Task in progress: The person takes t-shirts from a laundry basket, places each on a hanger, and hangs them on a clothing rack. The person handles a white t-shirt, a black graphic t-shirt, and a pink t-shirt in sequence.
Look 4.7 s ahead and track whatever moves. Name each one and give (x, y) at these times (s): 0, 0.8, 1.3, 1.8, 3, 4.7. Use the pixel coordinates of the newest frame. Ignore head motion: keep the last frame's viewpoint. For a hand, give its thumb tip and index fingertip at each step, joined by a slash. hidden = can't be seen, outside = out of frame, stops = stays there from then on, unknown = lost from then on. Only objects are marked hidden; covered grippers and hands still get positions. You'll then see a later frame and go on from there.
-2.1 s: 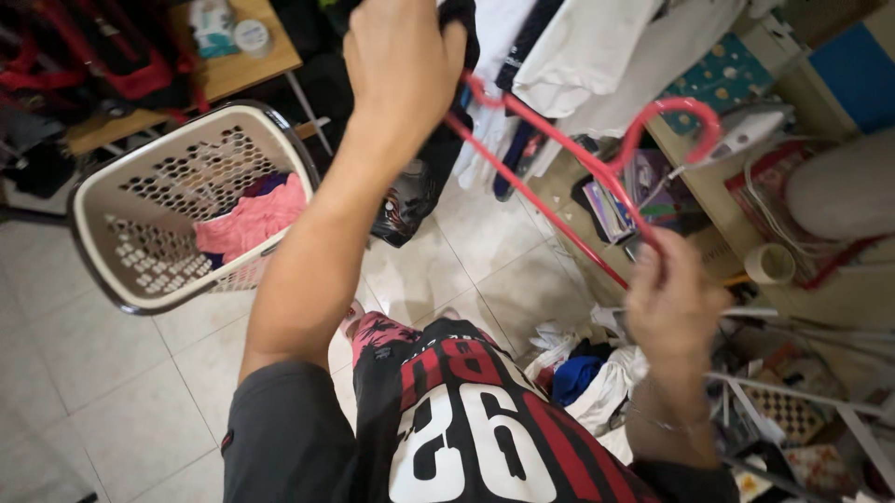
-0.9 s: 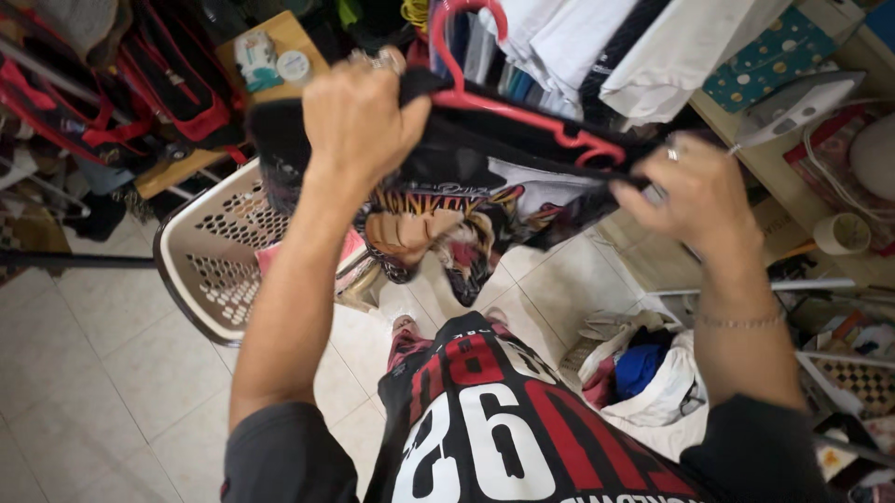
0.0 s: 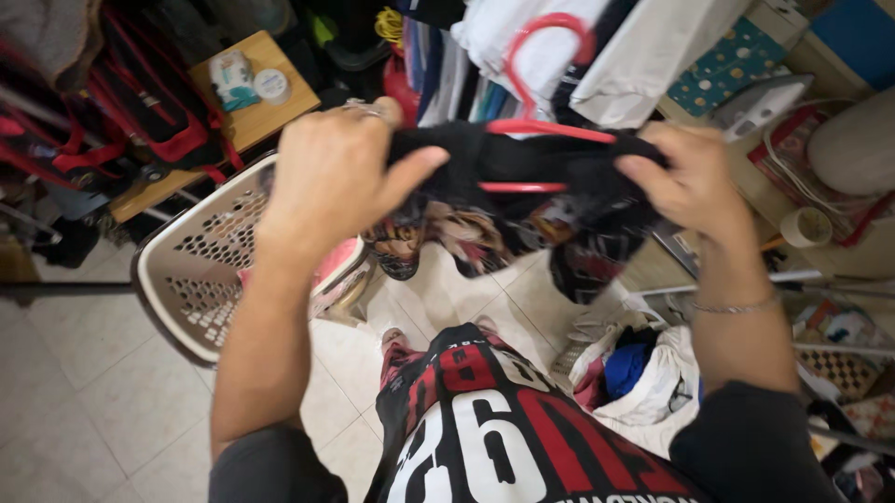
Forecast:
red plastic hanger: (538, 136) (534, 109) (509, 75) (399, 56) (416, 75) (740, 76)
black graphic t-shirt: (489, 210) (481, 215) (483, 184) (438, 175) (428, 182) (572, 176)
left hand: (431, 151)/(381, 143) (406, 140)/(349, 131) (388, 107)/(358, 97) (263, 111)/(239, 107) (309, 122)/(284, 115) (341, 195)/(343, 183)
right hand: (622, 164)/(636, 158) (659, 128)/(688, 120) (638, 115)/(694, 87) (694, 190)/(700, 185) (721, 135)/(730, 127) (804, 53)/(773, 54)

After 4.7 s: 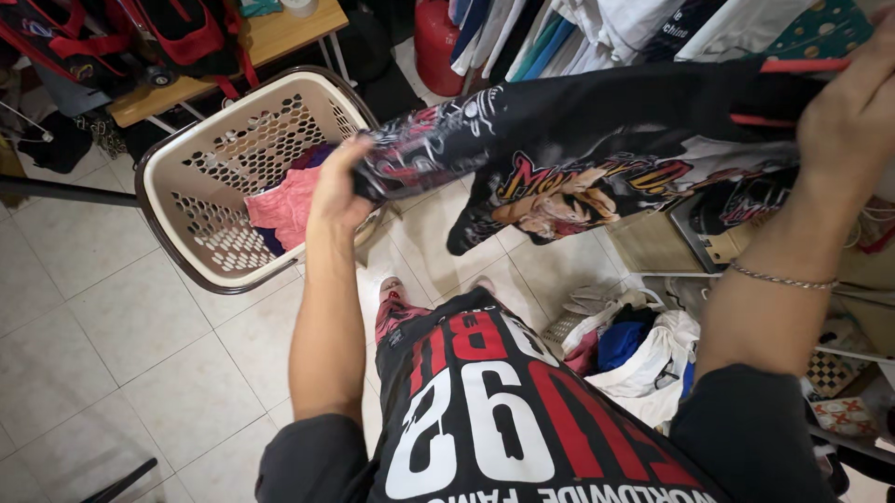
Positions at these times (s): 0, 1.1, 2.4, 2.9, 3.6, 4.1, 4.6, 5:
red plastic hanger: (811, 70) (811, 225) hidden hidden hidden hidden hidden hidden
black graphic t-shirt: (615, 154) (598, 234) outside outside (719, 26) (680, 101) stops
pink and white t-shirt: (284, 205) (284, 205) (284, 205) (284, 205) (284, 205) (284, 205) (284, 205) (371, 209)
left hand: (366, 143)/(370, 131) (548, 149)/(541, 101) outside (833, 56)/outside (698, 88)/(698, 42) (593, 147)/(576, 131) (399, 184)/(396, 182) (404, 187)/(401, 178)
right hand: (889, 52)/(852, 49) outside/(885, 174) unknown

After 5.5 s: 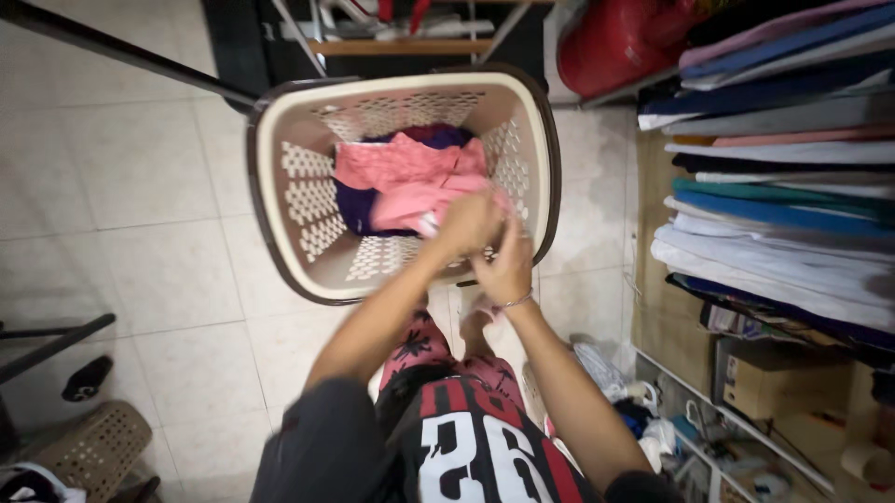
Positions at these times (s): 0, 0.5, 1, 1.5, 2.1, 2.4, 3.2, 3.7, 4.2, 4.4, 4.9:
pink and white t-shirt: (417, 182) (698, 468) outside outside outside outside outside outside outside outside outside
left hand: (496, 209)/(491, 208) (646, 425)/(660, 448) outside (889, 379)/(878, 362) (828, 398)/(794, 373) (812, 365)/(782, 370) (733, 401)/(716, 389) (674, 383)/(693, 359) (714, 378)/(733, 362) (680, 386)/(685, 361) (683, 407)/(666, 387)
right hand: (474, 246)/(486, 222) (533, 189)/(519, 181) outside (796, 426)/(829, 421) (776, 414)/(767, 412) (812, 425)/(785, 433) (659, 373)/(646, 361) (732, 412)/(735, 388) (708, 379)/(706, 359) (760, 371)/(742, 353) (780, 374)/(740, 345)

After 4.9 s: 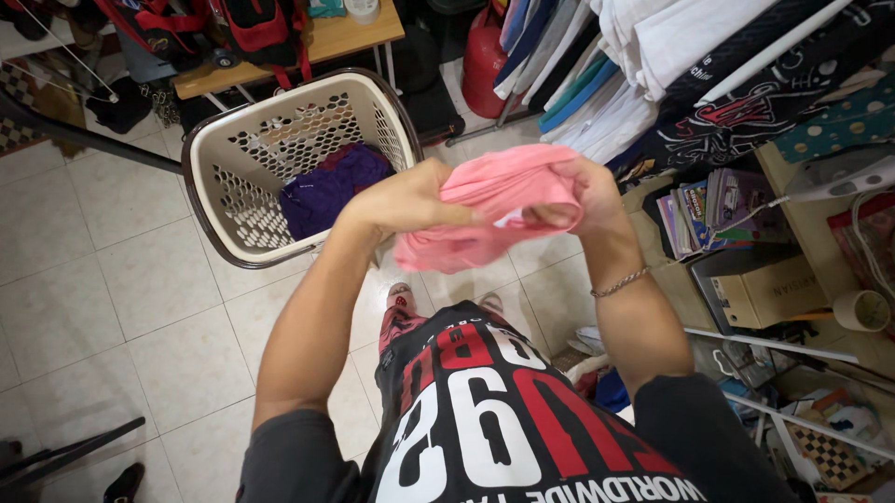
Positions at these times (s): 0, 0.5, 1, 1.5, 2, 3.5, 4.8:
pink and white t-shirt: (496, 207) (483, 182) (619, 198) (658, 197) (622, 234) (528, 145) (525, 176)
left hand: (479, 206)/(474, 205) (509, 189)/(507, 188) (427, 166)/(430, 160) (491, 236)/(477, 194) (493, 170)/(503, 155) (519, 88)/(538, 88) (492, 132)/(513, 132)
right hand: (553, 158)/(519, 152) (538, 194)/(526, 193) outside/(894, 180) (881, 173)/(823, 176) (802, 195)/(811, 186) (588, 102)/(574, 86) (693, 109)/(666, 109)

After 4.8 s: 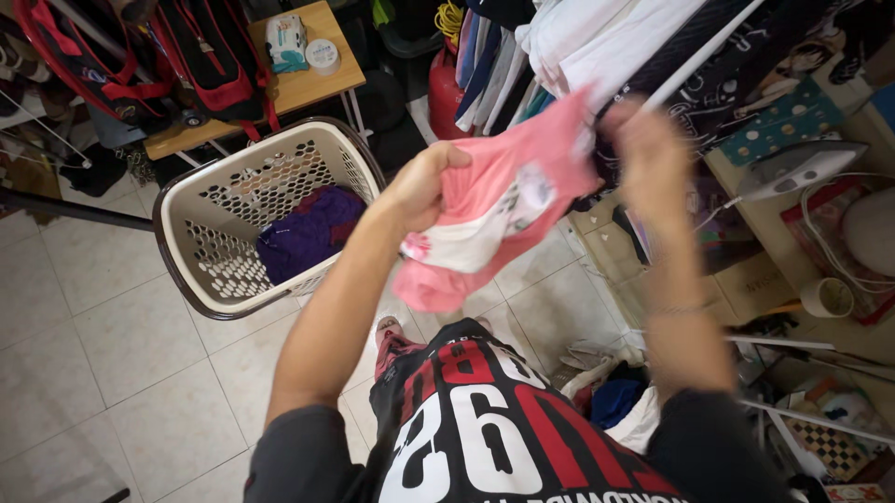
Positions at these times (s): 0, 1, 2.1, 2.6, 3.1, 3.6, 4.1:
pink and white t-shirt: (496, 196) (493, 192) (447, 205) (499, 233) (499, 210) (444, 185) (475, 176)
left hand: (462, 158)/(481, 156) (462, 214)/(446, 187) (448, 98)/(436, 93) (464, 223)/(458, 210) (463, 135)/(479, 154) (357, 13)/(373, 40) (427, 32)/(455, 51)
right hand: (641, 124)/(618, 125) (537, 188)/(506, 163) (515, 173)/(504, 177) (560, 145)/(520, 140) (586, 138)/(586, 142) (492, 265)/(492, 259) (481, 224)/(483, 202)

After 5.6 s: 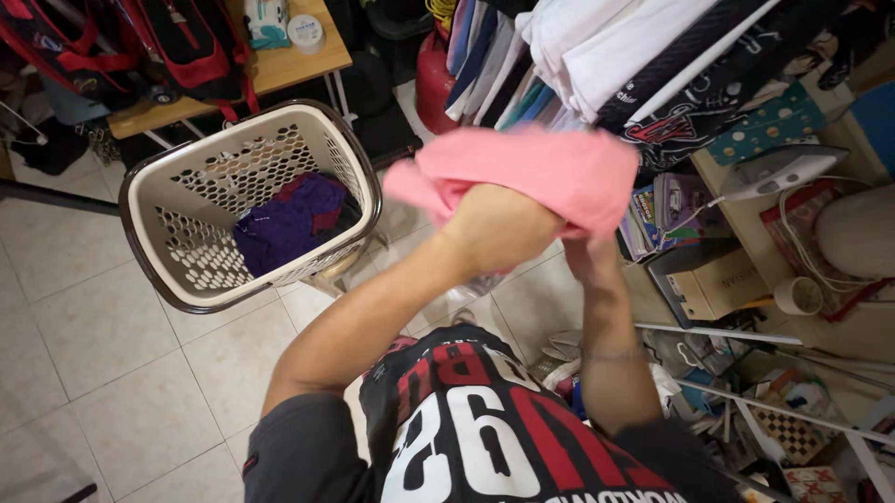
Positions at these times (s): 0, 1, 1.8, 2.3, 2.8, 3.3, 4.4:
pink and white t-shirt: (524, 170) (522, 181) (454, 204) (500, 128) (494, 146) (490, 202) (765, 219)
left hand: (544, 226)/(547, 214) (536, 102)/(520, 85) (488, 85)/(472, 82) (379, 21)/(373, 24) (432, 73)/(427, 73) (432, 121)/(425, 110) outside/(881, 124)
right hand: (573, 216)/(562, 218) (557, 151)/(617, 110) (510, 142)/(520, 131) (641, 112)/(658, 109) (611, 195)/(605, 192) (617, 205)/(609, 203) unknown

